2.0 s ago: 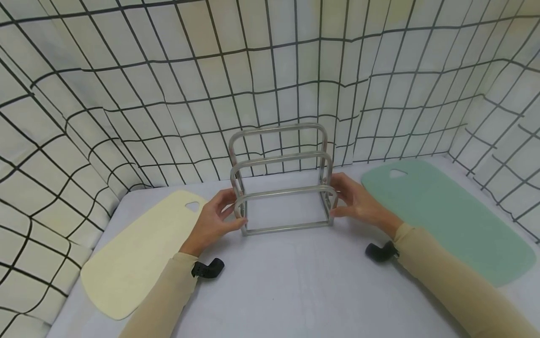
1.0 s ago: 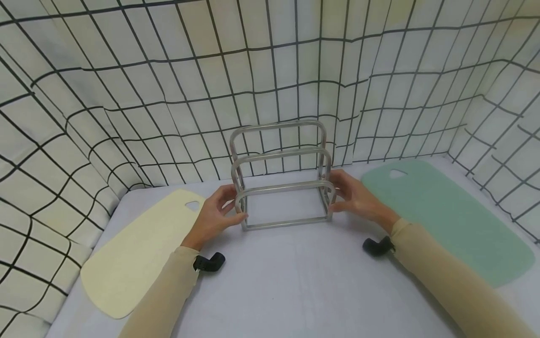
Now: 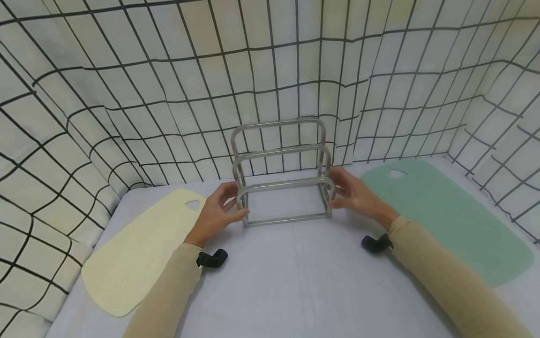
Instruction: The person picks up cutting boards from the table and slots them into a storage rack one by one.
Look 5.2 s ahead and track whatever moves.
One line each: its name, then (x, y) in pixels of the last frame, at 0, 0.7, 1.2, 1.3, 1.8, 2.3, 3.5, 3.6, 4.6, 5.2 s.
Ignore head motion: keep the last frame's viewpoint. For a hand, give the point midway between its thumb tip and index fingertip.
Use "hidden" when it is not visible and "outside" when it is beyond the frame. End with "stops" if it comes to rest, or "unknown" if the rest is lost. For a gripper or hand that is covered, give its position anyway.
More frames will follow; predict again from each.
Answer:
left hand: (235, 198) (235, 197) (236, 195) (235, 195) (236, 195) (225, 193) (214, 194) (214, 194) (233, 206) (252, 210)
right hand: (315, 190) (314, 190) (314, 187) (314, 188) (315, 187) (326, 185) (352, 184) (352, 184) (361, 183) (367, 184)

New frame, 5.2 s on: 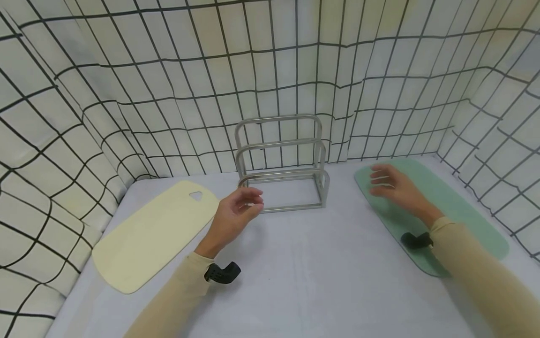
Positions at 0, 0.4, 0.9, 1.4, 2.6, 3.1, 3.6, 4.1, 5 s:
left hand: (252, 200) (261, 204) (269, 206) (278, 207) (297, 212) (301, 213) (307, 212) (311, 213) (318, 208)
right hand: (359, 179) (362, 180) (366, 180) (370, 179) (377, 179) (378, 181) (382, 181) (385, 181) (391, 180)

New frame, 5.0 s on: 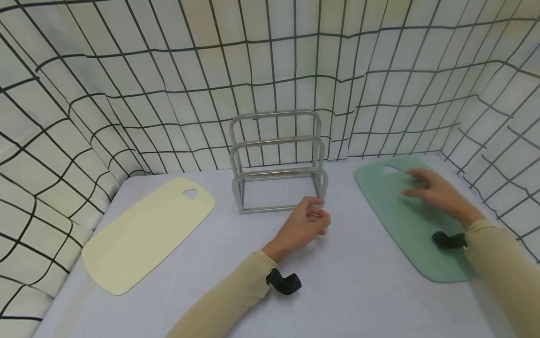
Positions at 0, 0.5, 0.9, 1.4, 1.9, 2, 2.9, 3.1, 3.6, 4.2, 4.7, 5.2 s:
left hand: (316, 209) (319, 207) (320, 208) (324, 209) (328, 209) (328, 210) (335, 206) (336, 206) (340, 202) (345, 199) (348, 197) (352, 198)

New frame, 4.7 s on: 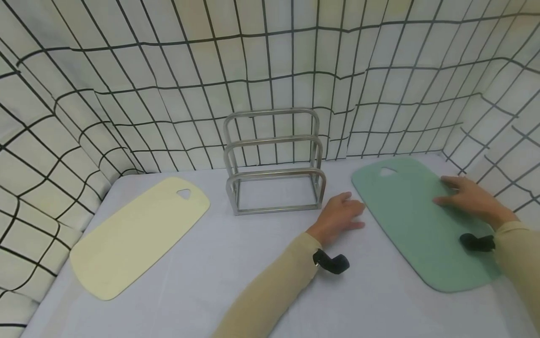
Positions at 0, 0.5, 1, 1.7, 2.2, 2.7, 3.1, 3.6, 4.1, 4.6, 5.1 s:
green cutting board: (429, 219) (429, 223) (426, 224) (425, 227) stops

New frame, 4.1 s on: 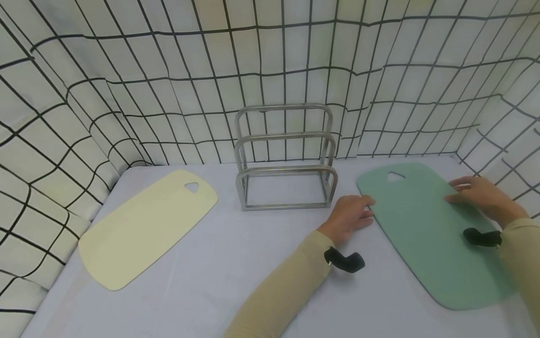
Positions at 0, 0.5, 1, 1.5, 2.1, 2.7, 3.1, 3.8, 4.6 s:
left hand: (359, 200) (359, 200) (361, 202) (361, 206) (361, 209) (361, 212) (358, 209) (358, 206) (355, 202)

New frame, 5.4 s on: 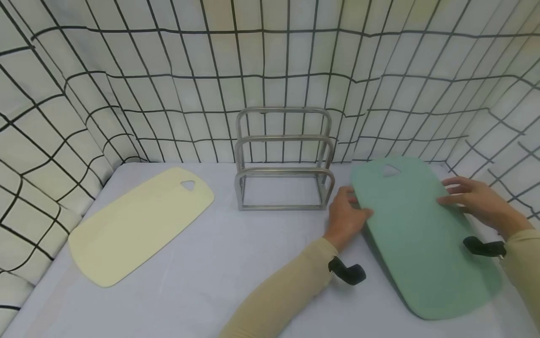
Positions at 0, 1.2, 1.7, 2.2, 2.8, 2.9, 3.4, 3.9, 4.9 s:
green cutting board: (422, 234) (421, 229) (419, 227) (416, 226) (416, 224) (417, 224) (420, 223) (419, 221) (422, 218)
left hand: (352, 200) (353, 194) (350, 194) (348, 193) (349, 191) (349, 190) (350, 188) (353, 187) (356, 183)
right hand: (428, 191) (434, 187) (432, 186) (431, 187) (434, 184) (435, 183) (441, 184) (443, 181) (450, 176)

